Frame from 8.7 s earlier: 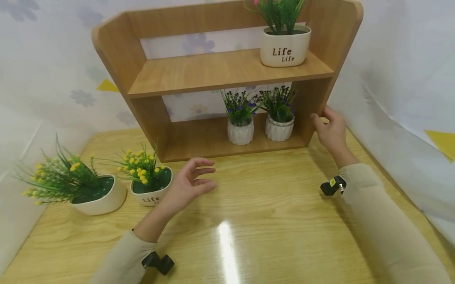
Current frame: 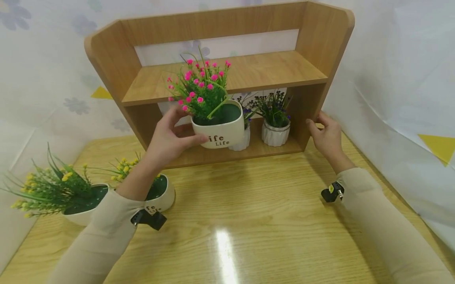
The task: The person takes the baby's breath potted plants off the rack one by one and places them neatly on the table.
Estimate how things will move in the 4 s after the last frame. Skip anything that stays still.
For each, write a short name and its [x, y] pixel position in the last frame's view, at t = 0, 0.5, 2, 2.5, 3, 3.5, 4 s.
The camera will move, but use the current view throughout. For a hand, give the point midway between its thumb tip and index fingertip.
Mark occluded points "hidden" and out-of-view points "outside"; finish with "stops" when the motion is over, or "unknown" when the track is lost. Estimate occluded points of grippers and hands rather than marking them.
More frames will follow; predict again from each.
pink flower plant in white oval pot: [212, 109] [207, 125] [207, 149] [208, 161] [211, 167] [212, 172] [210, 174]
left hand: [203, 121] [198, 139] [196, 164] [198, 174] [202, 183] [204, 188] [201, 190]

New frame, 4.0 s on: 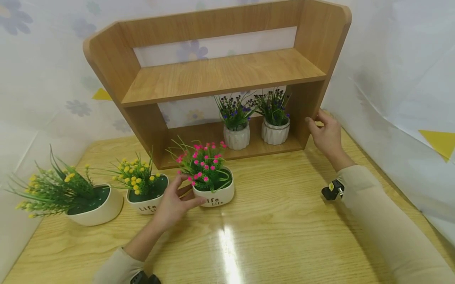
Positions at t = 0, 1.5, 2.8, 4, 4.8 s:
left hand: [201, 189] [197, 188] [173, 184] [119, 125] [107, 90]

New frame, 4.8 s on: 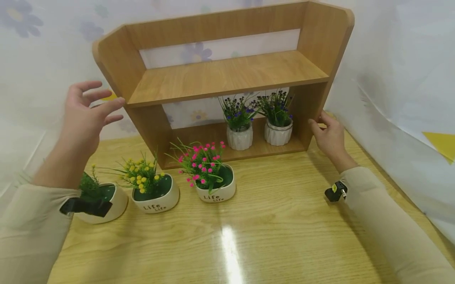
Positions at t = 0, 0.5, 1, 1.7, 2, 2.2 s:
left hand: [114, 91] [127, 79] [133, 81] stops
right hand: [312, 116] [312, 116] [312, 117] [315, 119] [318, 119] [299, 126]

